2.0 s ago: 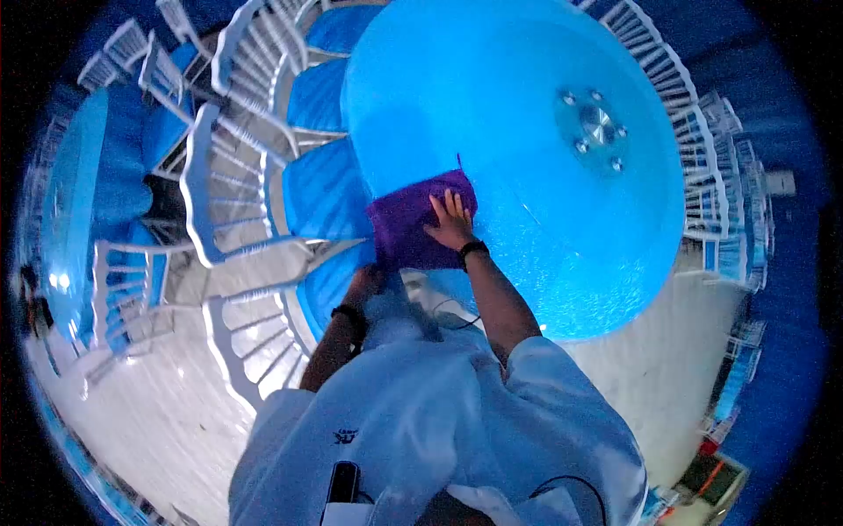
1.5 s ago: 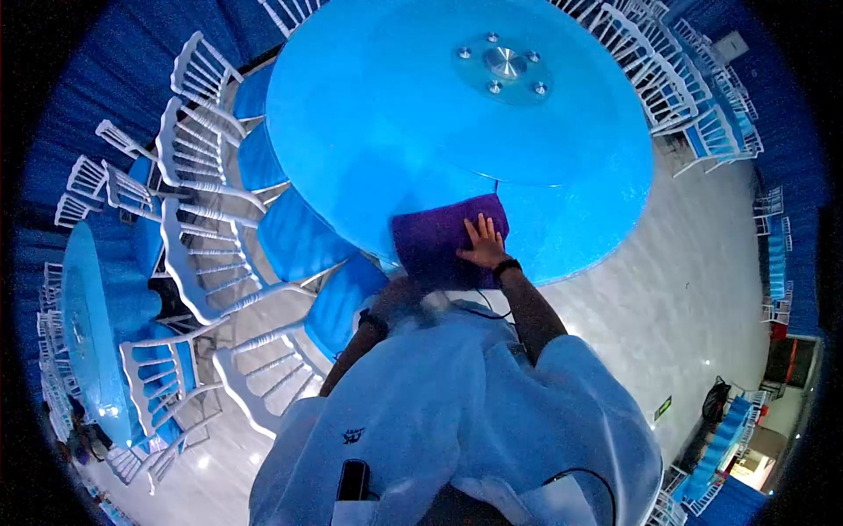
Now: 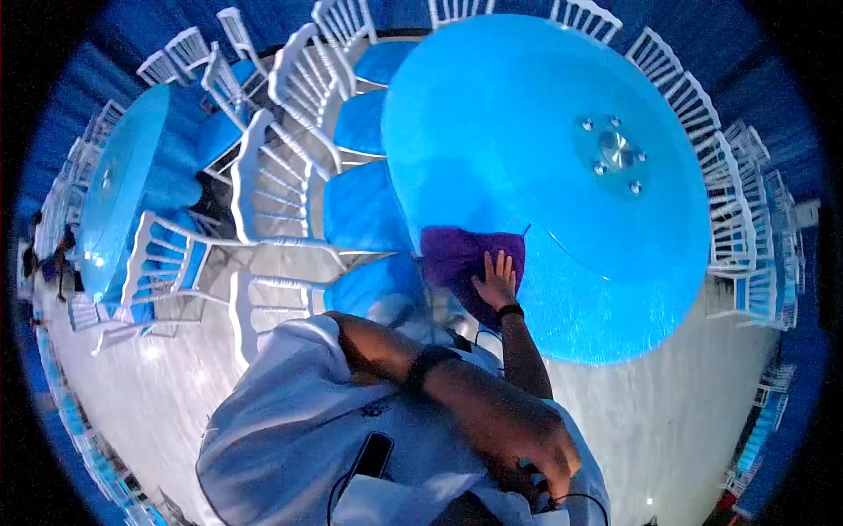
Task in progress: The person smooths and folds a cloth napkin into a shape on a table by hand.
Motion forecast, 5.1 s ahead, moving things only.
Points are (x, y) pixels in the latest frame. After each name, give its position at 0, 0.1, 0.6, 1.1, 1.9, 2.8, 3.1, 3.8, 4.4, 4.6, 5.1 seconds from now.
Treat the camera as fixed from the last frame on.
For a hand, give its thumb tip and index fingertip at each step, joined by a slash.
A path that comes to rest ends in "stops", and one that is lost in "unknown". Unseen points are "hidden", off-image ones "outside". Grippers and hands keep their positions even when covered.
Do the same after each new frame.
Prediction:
purple cloth napkin: (473, 267) (474, 266) (470, 258) (456, 252) (441, 229) (476, 278) (450, 250) (431, 210) (459, 267) (457, 268) (419, 223)
left hand: (525, 506)/(550, 500) (532, 515)/(574, 506) (552, 427)/(582, 409) unknown
right hand: (472, 279)/(488, 252) (472, 279)/(488, 252) (468, 282)/(483, 253) (442, 270)/(455, 244) (427, 242)/(434, 208) (455, 280)/(467, 249) (431, 240)/(447, 213) unknown

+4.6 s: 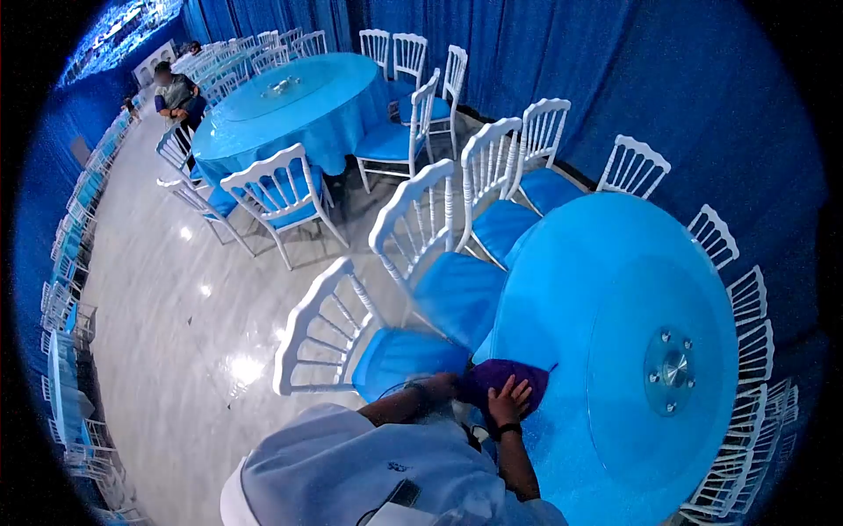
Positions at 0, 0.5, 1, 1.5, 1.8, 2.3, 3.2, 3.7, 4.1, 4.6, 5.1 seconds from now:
purple cloth napkin: (504, 388) (503, 336) (507, 324) (506, 372) (507, 379) (504, 333) (527, 401) (541, 454) (532, 414) (556, 470) (564, 494)
left hand: (458, 390)/(459, 386) (458, 338)/(464, 328) (457, 334)/(464, 328) (463, 390)/(469, 384) (462, 391)/(467, 385) (446, 346)/(451, 346) (467, 404)/(468, 403) (480, 425)/(481, 424) (464, 389)/(466, 387) (530, 440)/(544, 441) (538, 488)/(558, 483)

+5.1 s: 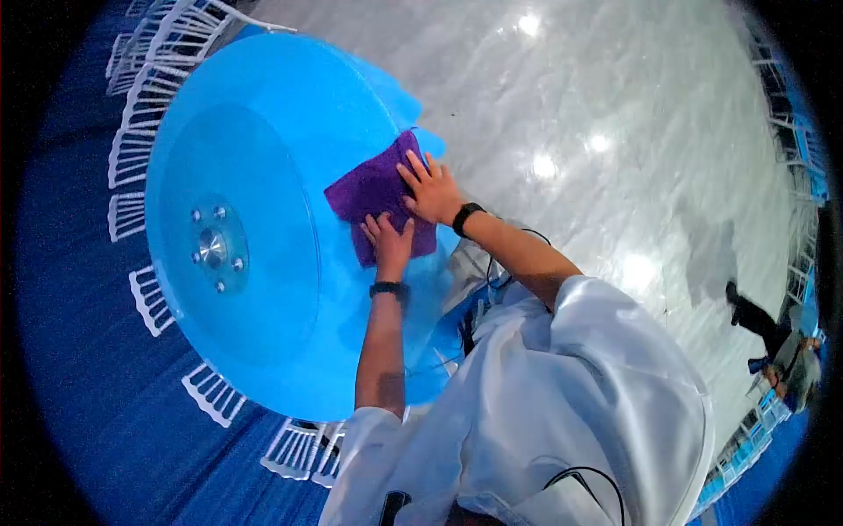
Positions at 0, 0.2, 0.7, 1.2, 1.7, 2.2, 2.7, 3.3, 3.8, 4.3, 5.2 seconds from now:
purple cloth napkin: (382, 200) (380, 179) (372, 153) (348, 111) (349, 105) (369, 149) (388, 209) (368, 153) (349, 111) (342, 102) (383, 188)
left hand: (414, 225)/(385, 212) (409, 209)/(367, 191) (391, 176)/(357, 149) (372, 130)/(344, 109) (367, 116)/(341, 93) (391, 164)/(363, 147) (396, 225)/(368, 218) (373, 159)/(344, 146) (352, 120)/(325, 112) (341, 103)/(318, 95) (380, 190)/(352, 179)
right hand: (406, 198)/(400, 163) (396, 172)/(400, 135) (382, 124)/(403, 105) (365, 82)/(377, 89) (361, 72)/(375, 77) (375, 117)/(400, 98) (395, 175)/(425, 148) (383, 122)/(402, 105) (358, 82)/(385, 54) (351, 67)/(377, 44) (402, 159)/(416, 154)

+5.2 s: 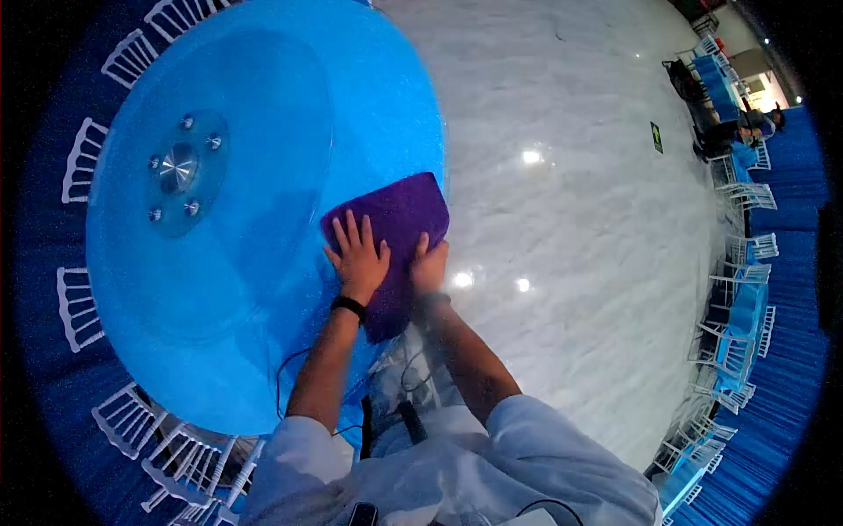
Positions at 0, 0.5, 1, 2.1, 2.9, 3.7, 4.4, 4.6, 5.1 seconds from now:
purple cloth napkin: (389, 245) (397, 230) (405, 169) (408, 152) (385, 231) (406, 136) (411, 148) (412, 191) (405, 297)
left hand: (386, 245)/(367, 218) (395, 222)/(375, 198) (403, 167)/(383, 146) (410, 161)/(394, 141) (382, 236)/(353, 223) (406, 141)/(379, 127) (405, 149)/(391, 139) (399, 203)/(391, 200) (393, 321)/(387, 317)
right hand: (424, 233)/(432, 234) (432, 216)/(436, 225) (439, 156)/(444, 167) (430, 140)/(452, 127) (423, 223)/(445, 223) (435, 122)/(452, 125) (428, 135)/(451, 120) (430, 196)/(451, 182) (424, 300)/(421, 298)

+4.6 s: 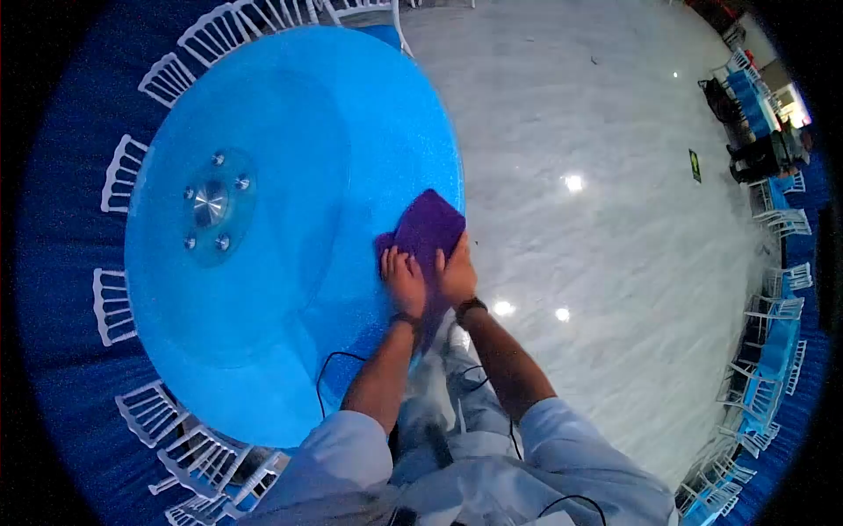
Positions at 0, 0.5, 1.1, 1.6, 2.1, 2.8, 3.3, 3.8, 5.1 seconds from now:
purple cloth napkin: (424, 243) (413, 345) (379, 364) (365, 306) (391, 332) (379, 344) (315, 358) (350, 384) (349, 393)
left hand: (412, 255)/(405, 252) (401, 365)/(397, 360) (355, 356)/(357, 347) (351, 334)/(351, 330) (377, 355)/(375, 353) (361, 338)/(359, 334) (279, 371)/(270, 338) (321, 397)/(325, 377) (324, 416)/(319, 402)
right hand: (441, 250)/(464, 235) (429, 350)/(429, 347) (390, 336)/(386, 325) (383, 320)/(382, 323) (408, 350)/(411, 351) (388, 328)/(397, 329) (350, 350)/(352, 336) (385, 377)/(374, 341) (368, 380)/(360, 360)

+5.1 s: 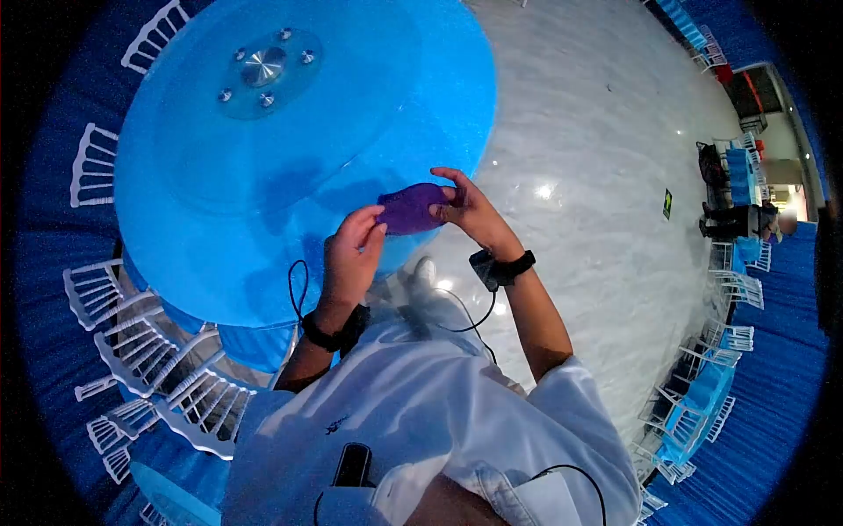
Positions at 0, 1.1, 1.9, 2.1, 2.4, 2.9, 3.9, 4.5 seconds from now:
purple cloth napkin: (412, 209) (416, 216) (405, 190) (396, 213) (395, 221) (391, 223) (394, 210) (394, 221)
left hand: (381, 226)/(380, 211) (371, 206)/(370, 193) (361, 229)/(362, 221) (361, 263)/(360, 257) (360, 278)/(360, 271) (354, 281)/(352, 270) (346, 247)/(348, 239) (343, 274)/(343, 267)
right hand: (433, 201)/(429, 186) (454, 214)/(457, 203) (423, 236)/(424, 229) (417, 268)/(417, 262) (419, 283)/(421, 278) (402, 279)/(404, 271) (387, 272)/(387, 263) (408, 283)/(407, 275)

